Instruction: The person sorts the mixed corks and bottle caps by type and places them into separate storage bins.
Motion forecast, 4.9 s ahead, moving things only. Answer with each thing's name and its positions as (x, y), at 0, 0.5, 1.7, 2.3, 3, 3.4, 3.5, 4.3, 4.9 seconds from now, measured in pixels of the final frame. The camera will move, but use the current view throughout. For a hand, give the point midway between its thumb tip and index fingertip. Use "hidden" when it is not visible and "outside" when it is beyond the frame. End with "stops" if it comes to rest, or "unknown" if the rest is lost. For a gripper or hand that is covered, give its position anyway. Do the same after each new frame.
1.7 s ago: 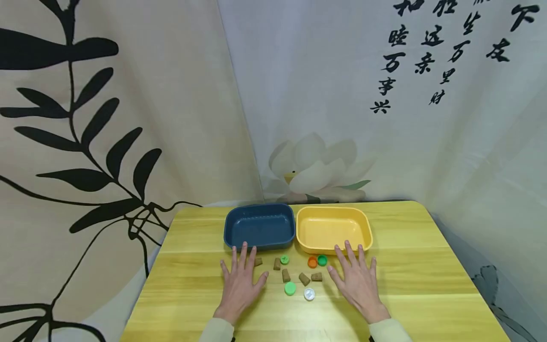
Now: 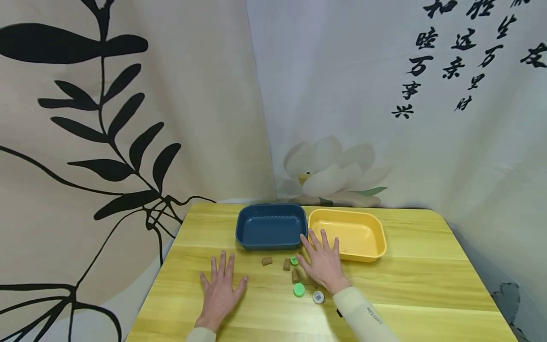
light green bottle cap: (299, 290) (299, 290) (299, 290) (293, 281) (286, 271) (292, 252) (295, 248) (321, 232) (320, 236)
left hand: (235, 265) (235, 267) (295, 286) (292, 285) (283, 269) (290, 250) (292, 247) (318, 231) (315, 227)
right hand: (294, 246) (293, 247) (328, 252) (330, 254) (344, 250) (371, 239) stops

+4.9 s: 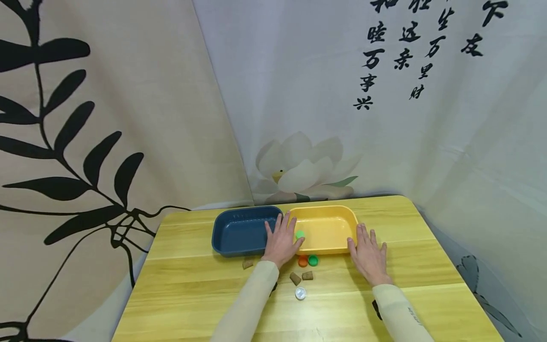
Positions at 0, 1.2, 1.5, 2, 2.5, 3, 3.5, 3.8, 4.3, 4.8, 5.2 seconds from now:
white bottle cap: (300, 294) (300, 294) (300, 294) (300, 294) (300, 293) (301, 292) (302, 292) (303, 291) (319, 269) (323, 239) (318, 229)
left hand: (295, 227) (260, 258) (254, 264) (250, 271) (250, 275) (250, 274) (260, 264) (275, 258) (288, 252) stops
right hand: (350, 231) (315, 259) (301, 274) (293, 292) (296, 297) (299, 294) (295, 292) (296, 285) (311, 269) (316, 239) (311, 229)

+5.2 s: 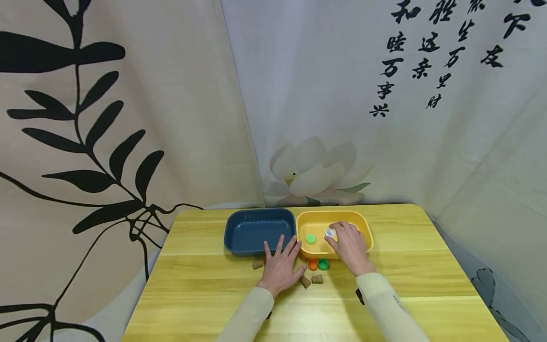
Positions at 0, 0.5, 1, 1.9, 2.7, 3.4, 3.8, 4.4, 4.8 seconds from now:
small green bottle cap with dark mark: (286, 262) (286, 262) (286, 262) (286, 262) (286, 262) (290, 266) (293, 271) stops
left hand: (298, 253) (298, 253) (298, 253) (288, 249) (288, 270) (294, 274) (291, 269) stops
right hand: (323, 233) (318, 234) (317, 236) (346, 232) (358, 237) stops

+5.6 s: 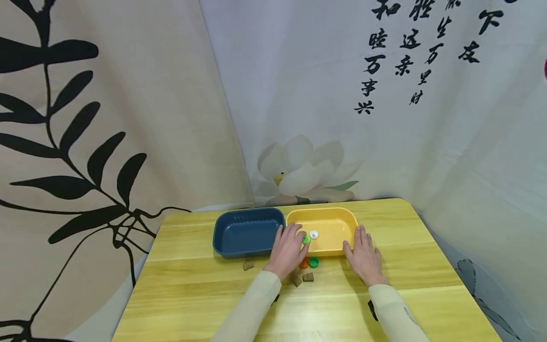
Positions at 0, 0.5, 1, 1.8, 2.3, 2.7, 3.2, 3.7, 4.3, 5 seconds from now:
left hand: (301, 240) (305, 235) (294, 234) (288, 264) (302, 275) (305, 275) (300, 276) (297, 268) (296, 269) (299, 262)

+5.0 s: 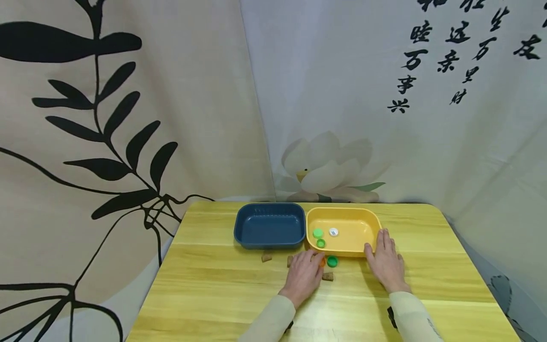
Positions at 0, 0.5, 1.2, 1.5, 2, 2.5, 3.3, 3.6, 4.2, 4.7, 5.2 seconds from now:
orange bottle cap: (322, 262) (325, 248) (329, 238) (331, 237) (330, 236) (338, 246) stops
left hand: (319, 260) (321, 246) (324, 236) (326, 235) (324, 237) (325, 236) (300, 232) (294, 236) (290, 241) stops

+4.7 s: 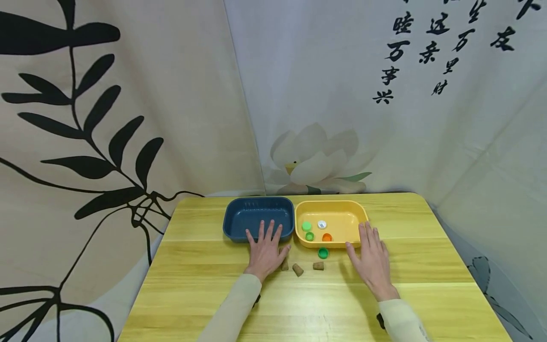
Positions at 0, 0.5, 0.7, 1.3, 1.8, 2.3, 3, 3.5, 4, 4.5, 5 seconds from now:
dark green bottle cap: (323, 253) (323, 253) (323, 253) (324, 253) (326, 253) (332, 260) (333, 262) (337, 259) (343, 244) (341, 227) (342, 223)
left hand: (281, 235) (281, 235) (281, 235) (281, 235) (281, 236) (281, 236) (281, 236) (290, 238) (297, 245) unknown
right hand: (349, 233) (330, 248) (324, 253) (313, 258) (313, 258) (325, 262) (328, 262) (331, 259) (338, 245) (337, 227) (337, 223)

